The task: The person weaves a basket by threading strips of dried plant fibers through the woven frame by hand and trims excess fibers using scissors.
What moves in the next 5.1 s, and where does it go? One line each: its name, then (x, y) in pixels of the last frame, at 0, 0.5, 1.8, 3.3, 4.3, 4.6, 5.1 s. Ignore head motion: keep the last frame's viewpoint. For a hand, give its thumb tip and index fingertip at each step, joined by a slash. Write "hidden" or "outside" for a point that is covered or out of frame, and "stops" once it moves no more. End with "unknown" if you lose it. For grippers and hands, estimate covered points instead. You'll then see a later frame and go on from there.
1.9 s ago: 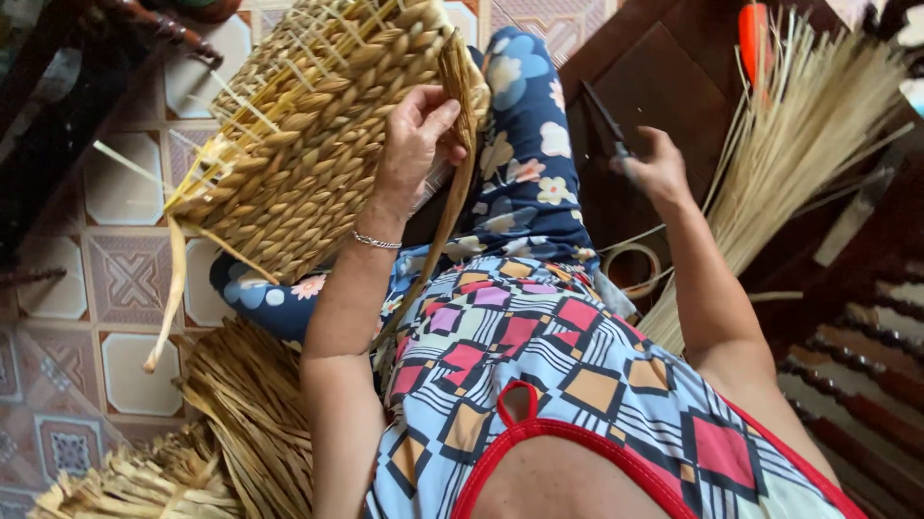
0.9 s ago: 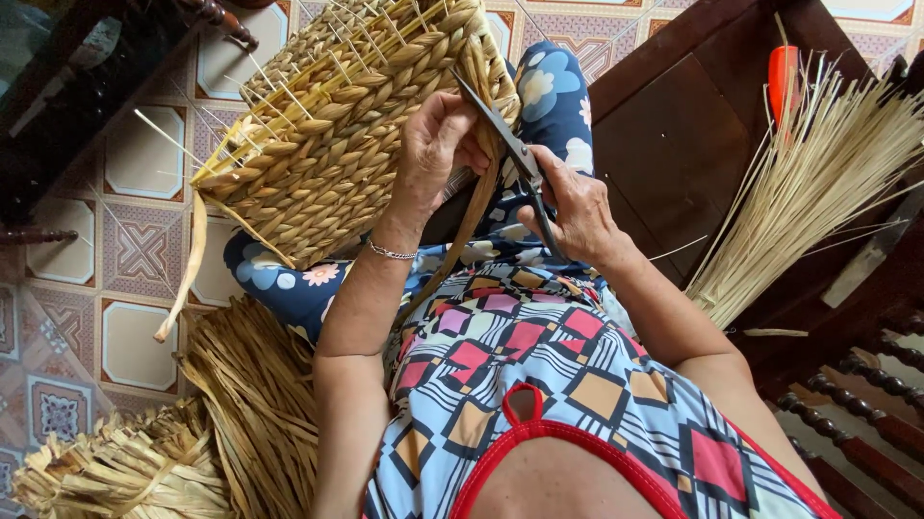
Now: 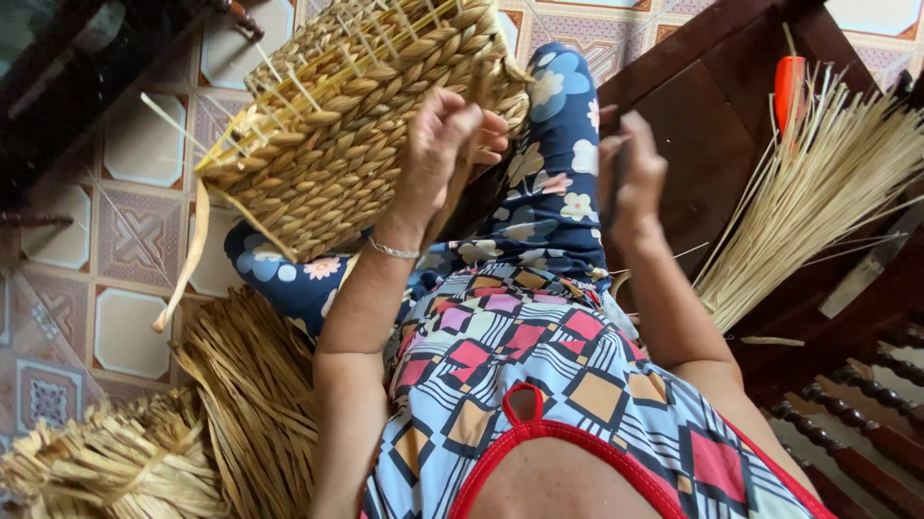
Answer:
woven rectangular basket: (354, 127) (363, 124) (363, 113) (388, 102) (386, 102) (399, 95) (384, 99)
black scissors: (608, 176) (659, 133) (603, 131) stops
long brown fiber strip: (458, 180) (430, 210) (367, 135) (375, 144) (296, 157) (318, 164) (261, 164)
pale dried fiber strip: (193, 257) (193, 257) (193, 259) (137, 215) (209, 156) (234, 150) (200, 158)
left hand: (476, 108)/(476, 113) (446, 104)/(456, 94) (227, 181)/(204, 174) (235, 155)/(227, 150) (243, 145)/(236, 154) (242, 135)/(240, 144) (244, 117)/(252, 113)
right hand: (616, 132)/(604, 128) (645, 168)/(678, 140) (237, 122)/(234, 119) (246, 125)/(237, 124) (281, 150)/(245, 126) (294, 155)/(263, 133) (290, 170)/(263, 145)

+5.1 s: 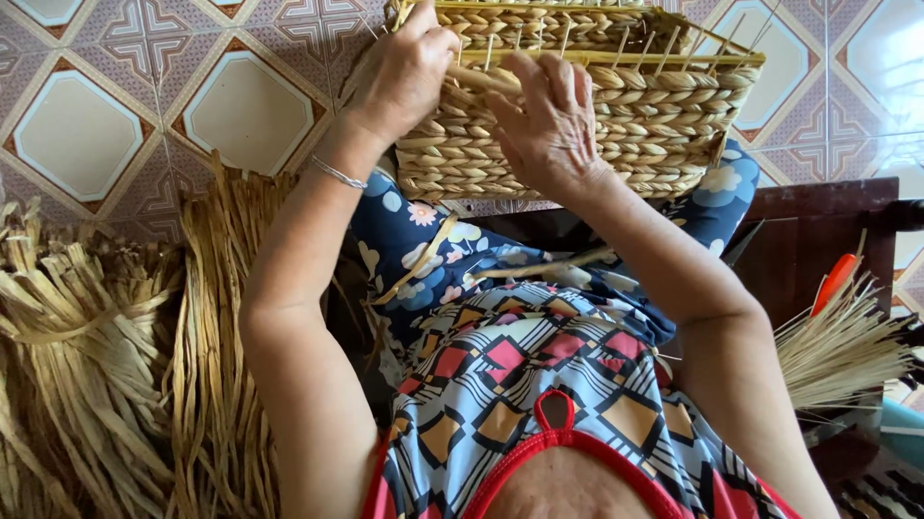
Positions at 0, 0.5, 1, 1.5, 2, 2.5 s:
long brown fiber strip: (474, 104) (476, 58) (510, 84) (505, 73) (505, 94) (496, 79)
pale dried fiber strip: (488, 82) (649, 65) (646, 115) (644, 99) (642, 127) (656, 152)
left hand: (439, 36)/(450, 38) (450, 74)/(457, 76) (467, 78)/(462, 69) (450, 72)/(450, 76) (457, 32)/(474, 15) (473, 93)/(490, 69)
right hand: (487, 124)/(498, 92) (516, 38)/(505, 45) (511, 74)/(520, 61) (495, 65)/(535, 61) (508, 95)/(529, 78) (495, 62)/(514, 60)

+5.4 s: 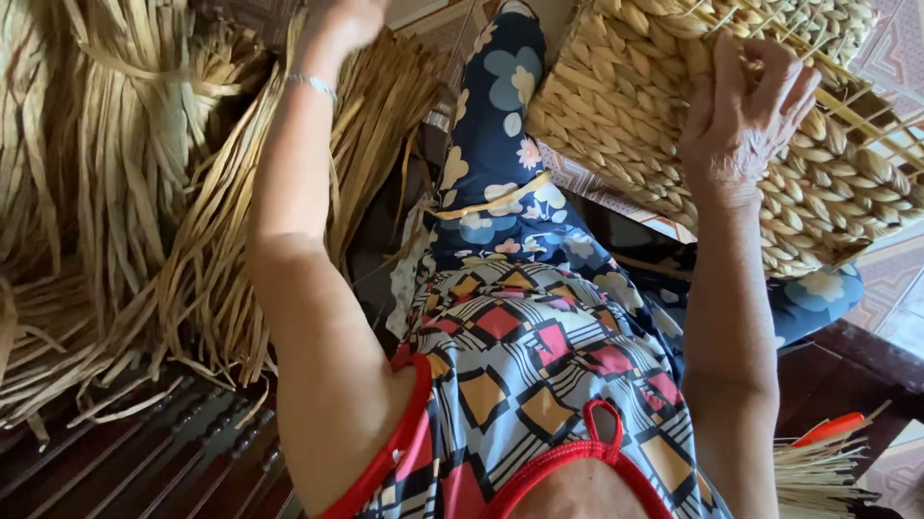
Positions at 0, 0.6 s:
left hand: (392, 21)/(390, 7) (359, 129)/(342, 118)

